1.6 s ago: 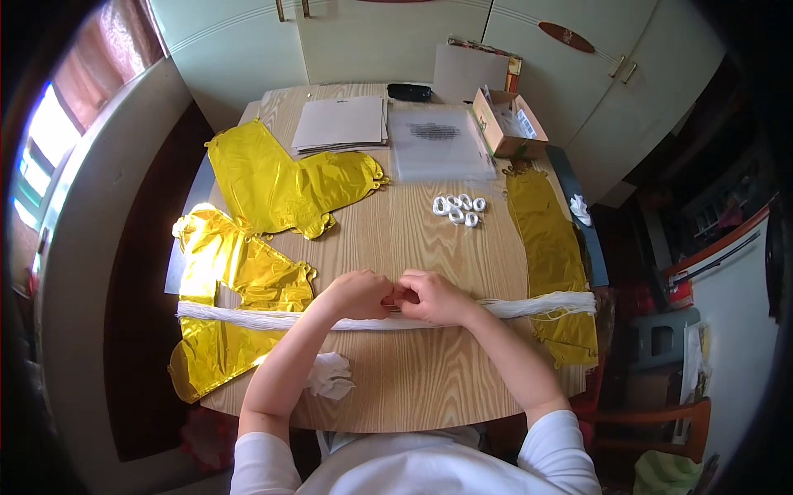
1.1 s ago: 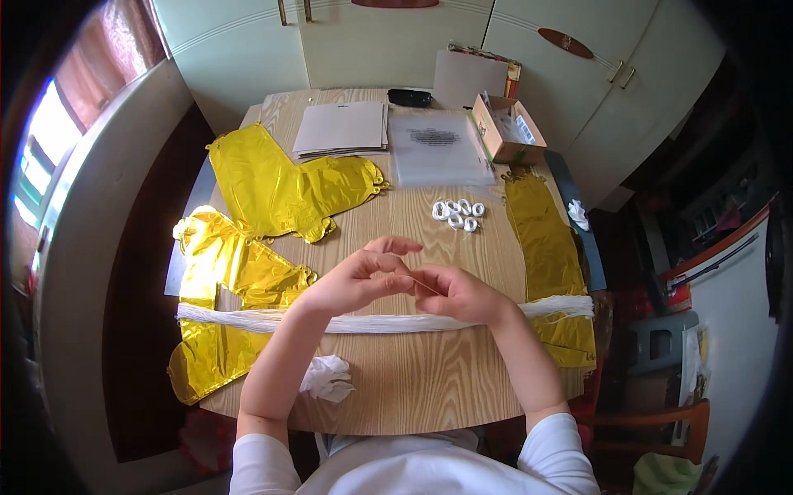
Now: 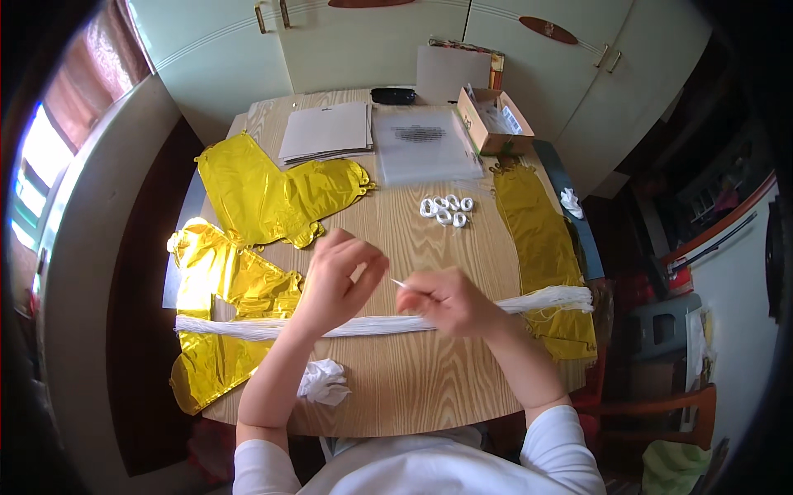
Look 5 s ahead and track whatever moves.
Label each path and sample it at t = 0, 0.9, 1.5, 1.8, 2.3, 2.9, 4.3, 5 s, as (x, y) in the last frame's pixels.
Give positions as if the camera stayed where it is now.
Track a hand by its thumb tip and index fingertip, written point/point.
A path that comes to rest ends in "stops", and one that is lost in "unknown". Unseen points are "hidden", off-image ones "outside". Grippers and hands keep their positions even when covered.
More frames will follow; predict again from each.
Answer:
white string coil: (395, 281) (392, 250) (385, 267) (396, 254) (396, 302) (402, 299) (398, 268) (411, 269)
left hand: (380, 257)/(375, 264) (378, 257)/(389, 278) (386, 283)/(394, 286) (391, 281)/(399, 283) (380, 299)/(398, 296) (391, 304)/(404, 310) (390, 282)/(409, 272) (406, 290)/(411, 276)
right hand: (403, 301)/(406, 304) (398, 291)/(406, 291) (406, 293)/(414, 295) (408, 296)/(409, 299) (415, 277)/(416, 278) (423, 264)/(424, 267) (408, 271)/(413, 267) (405, 277)/(426, 268)

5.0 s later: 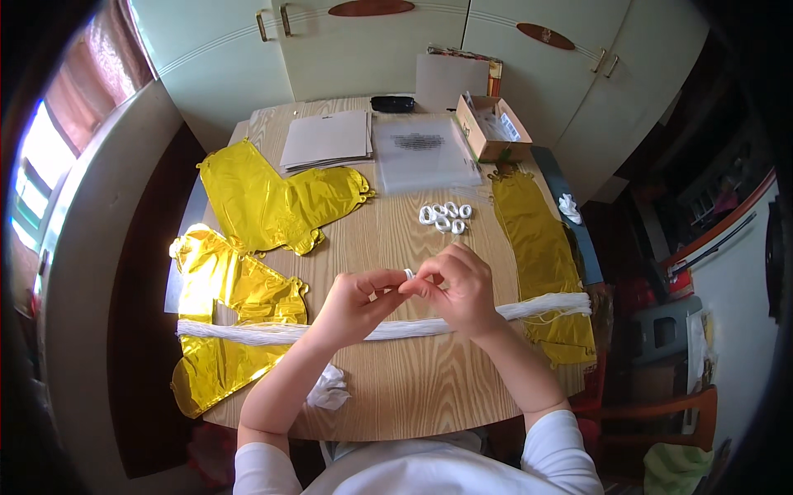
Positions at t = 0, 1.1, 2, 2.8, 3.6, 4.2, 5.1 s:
white string coil: (409, 275) (470, 231) (484, 251) (481, 244) (476, 227) (466, 224) (452, 223)
white string coil: (458, 226) (452, 228) (472, 239) (469, 238) (467, 225) (459, 223) (454, 223)
left hand: (404, 296)/(409, 282) (434, 262)/(434, 256) (453, 266)/(456, 262) (451, 267)/(456, 263) (451, 230)/(452, 227) (430, 215)/(435, 199) (418, 217)/(424, 199)
right hand: (402, 283)/(423, 274) (458, 233)/(456, 228) (464, 261)/(465, 253) (472, 240)/(475, 238) (469, 227)/(471, 223) (461, 227)/(460, 224) (460, 209)/(457, 190)

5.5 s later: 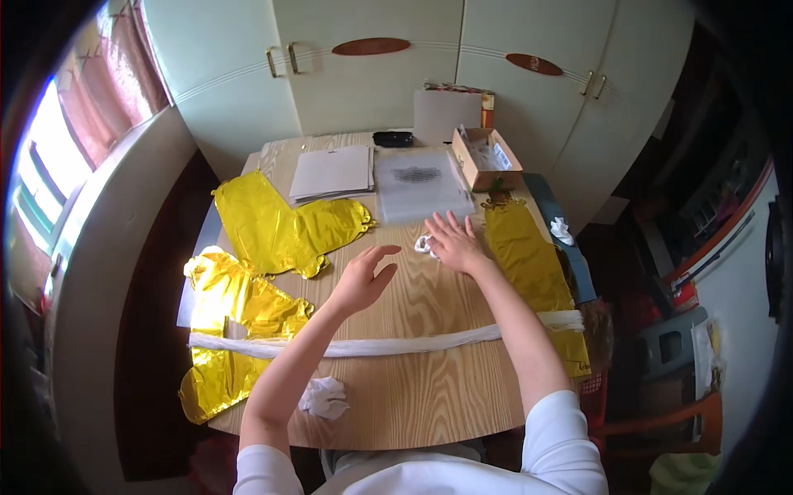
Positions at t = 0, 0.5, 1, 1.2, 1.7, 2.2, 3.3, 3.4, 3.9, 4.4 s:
white string coil: hidden hidden hidden hidden (395, 324) (398, 321) (400, 276) (382, 285) (374, 260) (381, 295)
left hand: (394, 269)/(397, 249) (375, 311)/(375, 310) (378, 343)/(379, 339) (382, 341)/(382, 337) (387, 337)/(384, 335) (392, 331)/(390, 328) (376, 279)/(378, 288) (362, 274)/(369, 290) (374, 275)/(378, 277) (373, 285)/(378, 295)
right hand: (428, 241)/(429, 219) (404, 330)/(404, 326) (399, 341)/(397, 336) (398, 338)/(397, 334) (400, 331)/(400, 326) (402, 331)/(405, 320) (431, 263)/(427, 280) (422, 265)/(422, 281) (385, 307)/(389, 310) (396, 294)/(400, 295)

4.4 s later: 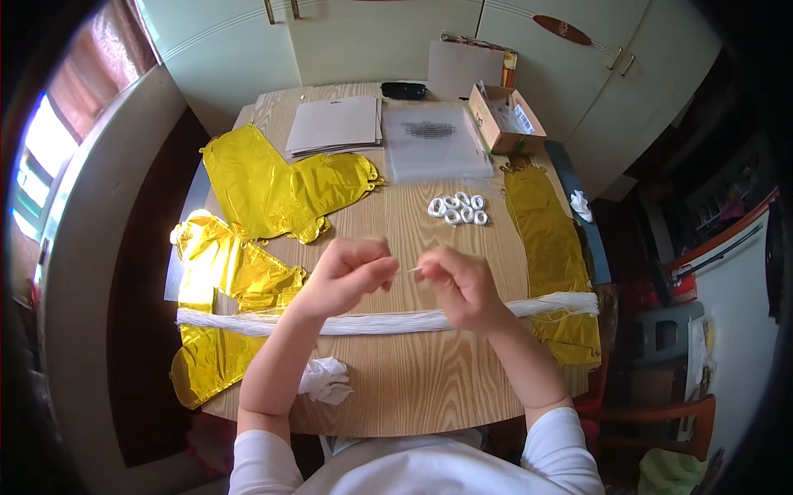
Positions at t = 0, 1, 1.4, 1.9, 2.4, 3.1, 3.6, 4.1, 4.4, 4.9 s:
white string coil: (399, 272) (404, 270) (407, 250) (412, 253) (416, 282) (418, 263) (419, 232) (423, 259) (418, 261) (422, 275)
left hand: (390, 261)/(394, 271) (393, 268)/(409, 278) (398, 256)/(407, 257) (400, 261)/(409, 265) (405, 283)/(416, 288) (405, 271)/(412, 263) (407, 257)/(425, 232) (421, 269)/(428, 267) (415, 267)/(429, 267) (412, 277)/(417, 264)
right hand: (417, 272)/(421, 273) (405, 282)/(412, 284) (406, 295)/(407, 295) (406, 280)/(408, 278) (428, 258)/(431, 259) (429, 260)/(429, 256) (420, 256)/(426, 249) (427, 256)/(441, 248) (436, 275)/(418, 258) (436, 272)/(426, 265)

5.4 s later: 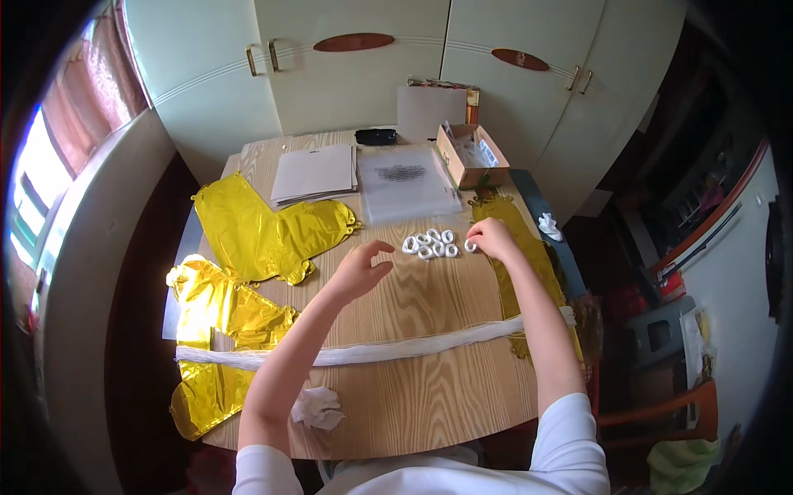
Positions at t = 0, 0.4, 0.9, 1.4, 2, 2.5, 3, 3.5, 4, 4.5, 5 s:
white string coil: (471, 245) (458, 244) stops
white string coil: hidden hidden hidden hidden hidden (387, 315) (400, 304) (395, 283) (385, 318) (386, 304) (378, 291)
left hand: (389, 264)/(390, 251) (406, 259)/(400, 241) (410, 259)/(404, 244) (379, 275)/(382, 263) (364, 330)/(362, 328) (385, 327)/(379, 329) (387, 297)/(394, 301) (370, 285)/(374, 278) (369, 311)/(375, 324) (377, 290)/(376, 294) (366, 294)/(378, 305)
right hand: (471, 239)/(470, 236) (458, 239)/(459, 235) (461, 234)/(459, 233) (414, 299)/(411, 293) (393, 341)/(394, 338) (392, 321)/(392, 311) (395, 319)/(382, 317) (421, 292)/(412, 307) (399, 306)/(400, 308) (391, 323)/(396, 326) (393, 307)/(397, 305)

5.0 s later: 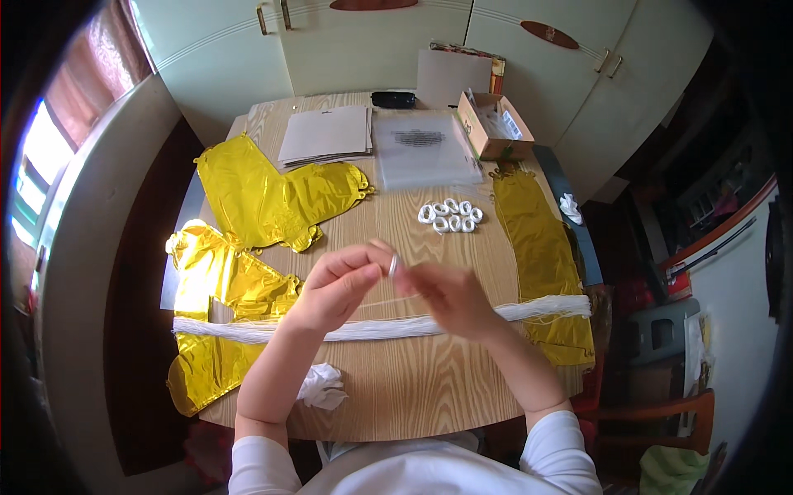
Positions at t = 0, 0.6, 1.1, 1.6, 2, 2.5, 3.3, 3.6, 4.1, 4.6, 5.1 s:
white string coil: (393, 265) (403, 275) (406, 290) (406, 268) (412, 291) (408, 261) (416, 246) (415, 248) (414, 268) (416, 281) (426, 299)
left hand: (380, 268)/(393, 282) (389, 278)/(404, 289) (392, 291)/(408, 295) (390, 263)/(400, 265) (404, 292)/(414, 297) (398, 270)/(411, 269) (405, 271)/(425, 241) (404, 266)/(418, 244) (414, 279)/(419, 278) (417, 287)/(407, 279) (425, 304)/(416, 286)
right hand: (408, 283)/(411, 280) (412, 285)/(413, 284) (417, 277)/(423, 277) (412, 295)/(416, 292) (421, 279)/(423, 279) (406, 275)/(409, 275) (417, 258)/(412, 252) (412, 264)/(421, 264) (423, 278)/(418, 267) (424, 287)/(422, 273) (434, 306)/(432, 296)

